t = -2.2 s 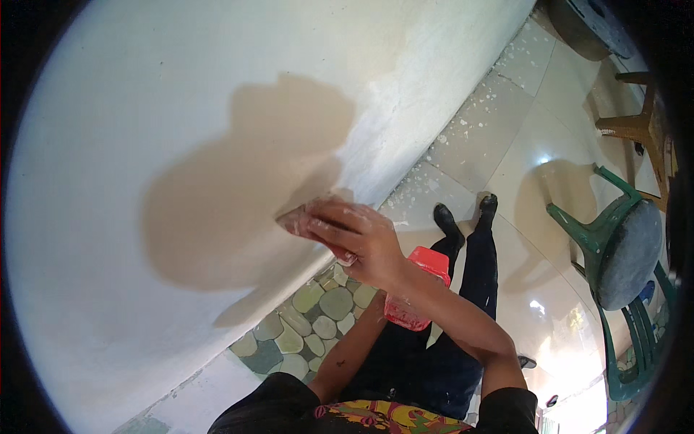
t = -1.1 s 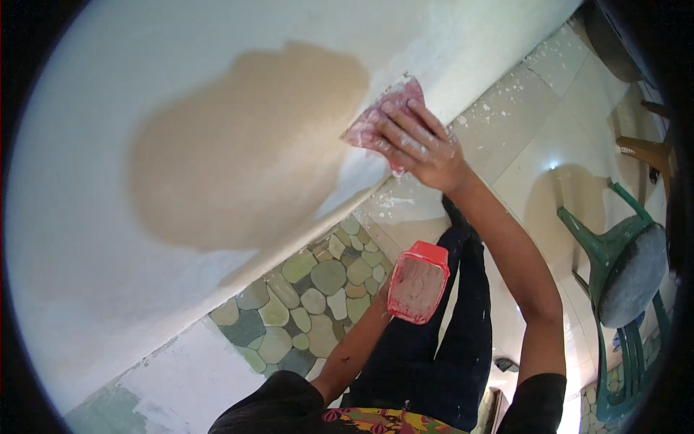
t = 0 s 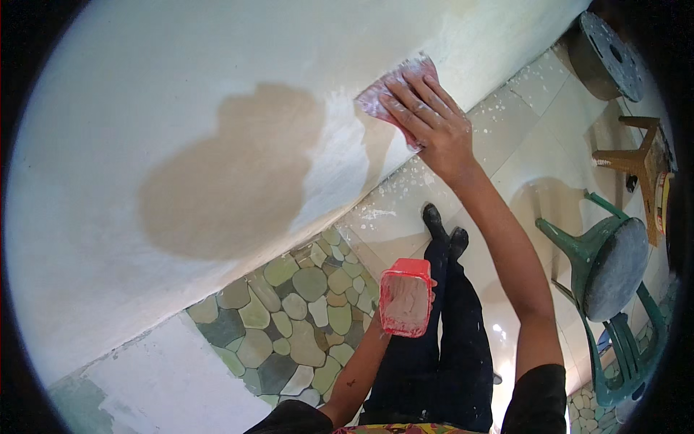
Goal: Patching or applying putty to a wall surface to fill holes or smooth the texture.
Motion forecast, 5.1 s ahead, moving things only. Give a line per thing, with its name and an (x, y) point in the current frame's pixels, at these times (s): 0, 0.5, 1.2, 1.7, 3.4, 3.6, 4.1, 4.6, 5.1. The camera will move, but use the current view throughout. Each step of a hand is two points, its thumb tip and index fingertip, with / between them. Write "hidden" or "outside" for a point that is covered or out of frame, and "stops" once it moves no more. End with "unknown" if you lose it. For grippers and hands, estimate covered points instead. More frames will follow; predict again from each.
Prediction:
red plastic putty scraper: (400, 99) (393, 91) (397, 129) (281, 120) (379, 5) (234, 167) (292, 127) outside (304, 96)
red plastic tub of putty: (406, 298) (401, 301) (394, 300) (396, 302) (420, 292) (416, 301) (414, 298) stops
left hand: (386, 276)/(426, 274) (386, 279)/(428, 286) (378, 277)/(421, 281) (381, 270)/(416, 269) (396, 274)/(433, 267) (396, 272)/(433, 265) (397, 271)/(435, 264) stops
right hand: (397, 117)/(378, 93) (391, 111)/(373, 85) (398, 148)/(375, 123) (313, 151)/(266, 100) (334, 57)/(318, 31) (250, 161)/(199, 115) (324, 143)/(269, 95) (472, 0)/outside (319, 131)/(288, 74)

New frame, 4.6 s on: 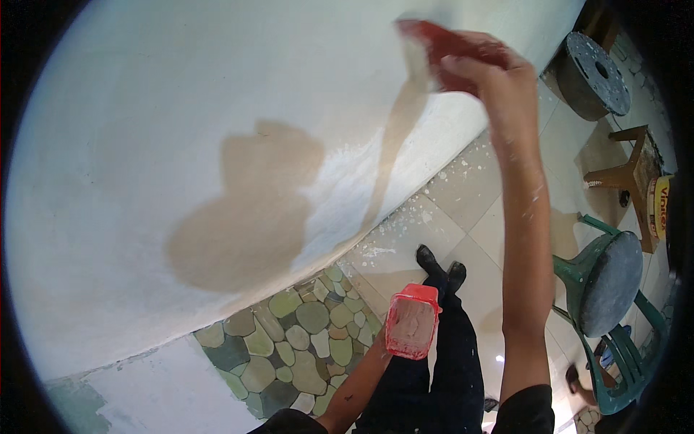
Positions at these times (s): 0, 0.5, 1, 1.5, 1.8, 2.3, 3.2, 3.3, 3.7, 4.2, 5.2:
red plastic putty scraper: (450, 52) (318, 154) (335, 153) (425, 107) (456, 118) (452, 147) (471, 208) (473, 204) (489, 177) (429, 122) (409, 107)
red plastic tub of putty: (412, 322) (410, 326) (411, 322) (410, 315) (415, 312) (417, 294) (457, 214) (453, 214) (424, 210) (421, 215) (419, 248)
left hand: (394, 302)/(431, 299) (395, 298)/(429, 301) (400, 296)/(433, 303) (396, 294)/(432, 293) (402, 286)/(438, 297) (399, 270)/(434, 274) (420, 201)/(444, 187) (415, 203)/(441, 189) (418, 204)/(427, 187) (404, 210)/(423, 195) (401, 239)/(422, 227)
right hand: (452, 61)/(445, 42) (328, 182)/(306, 138) (332, 196)/(314, 168) (422, 127)/(413, 112) (447, 137)/(445, 113) (450, 156)/(449, 136) (471, 211)/(470, 192) (478, 209)/(477, 191) (489, 189)/(490, 167) (437, 143)/(427, 127) (416, 134)/(407, 121)

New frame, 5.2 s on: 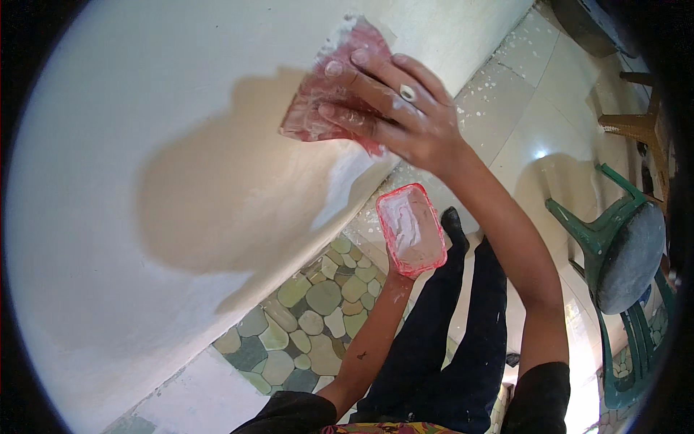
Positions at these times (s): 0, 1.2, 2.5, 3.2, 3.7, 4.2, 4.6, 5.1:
red plastic putty scraper: (340, 92) (436, 68) (396, 87) (384, 39) (414, 37) (464, 53) (360, 83) (354, 107)
red plastic tub of putty: (411, 229) (411, 235) (412, 241) (415, 241) (420, 246) (428, 245) (445, 257) (459, 250)
left hand: (390, 222)/(413, 204) (386, 226)/(410, 210) (390, 231)/(413, 214) (392, 233)/(414, 211) (394, 236)/(423, 220) (399, 235)/(430, 219) (421, 239)/(448, 218) (432, 241)/(457, 218)
right hand: (362, 124)/(338, 115) (434, 102)/(422, 72) (396, 96)/(387, 57) (382, 73)/(362, 26) (408, 65)/(396, 33) (456, 64)/(450, 33) (385, 99)/(361, 58) (373, 120)/(345, 80)

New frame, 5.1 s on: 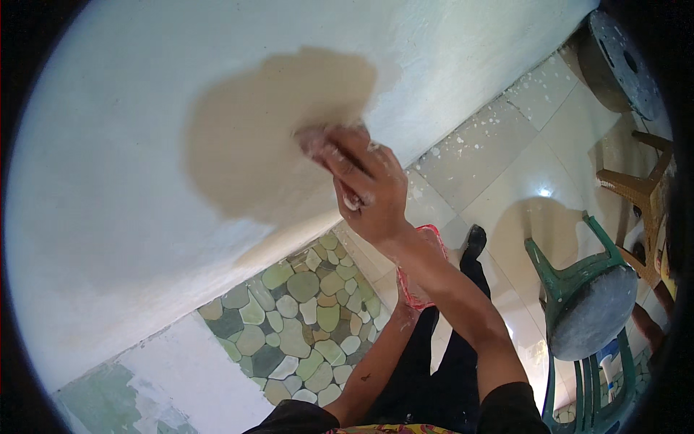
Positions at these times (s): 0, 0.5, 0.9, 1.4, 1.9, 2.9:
red plastic putty scraper: (331, 157) (409, 100) (457, 34) (424, 55) (381, 94) (374, 84)
right hand: (346, 166)/(326, 139) (407, 122)/(384, 108) (450, 58)/(441, 23) (393, 79)/(387, 40) (382, 125)/(357, 113) (385, 124)/(357, 103)

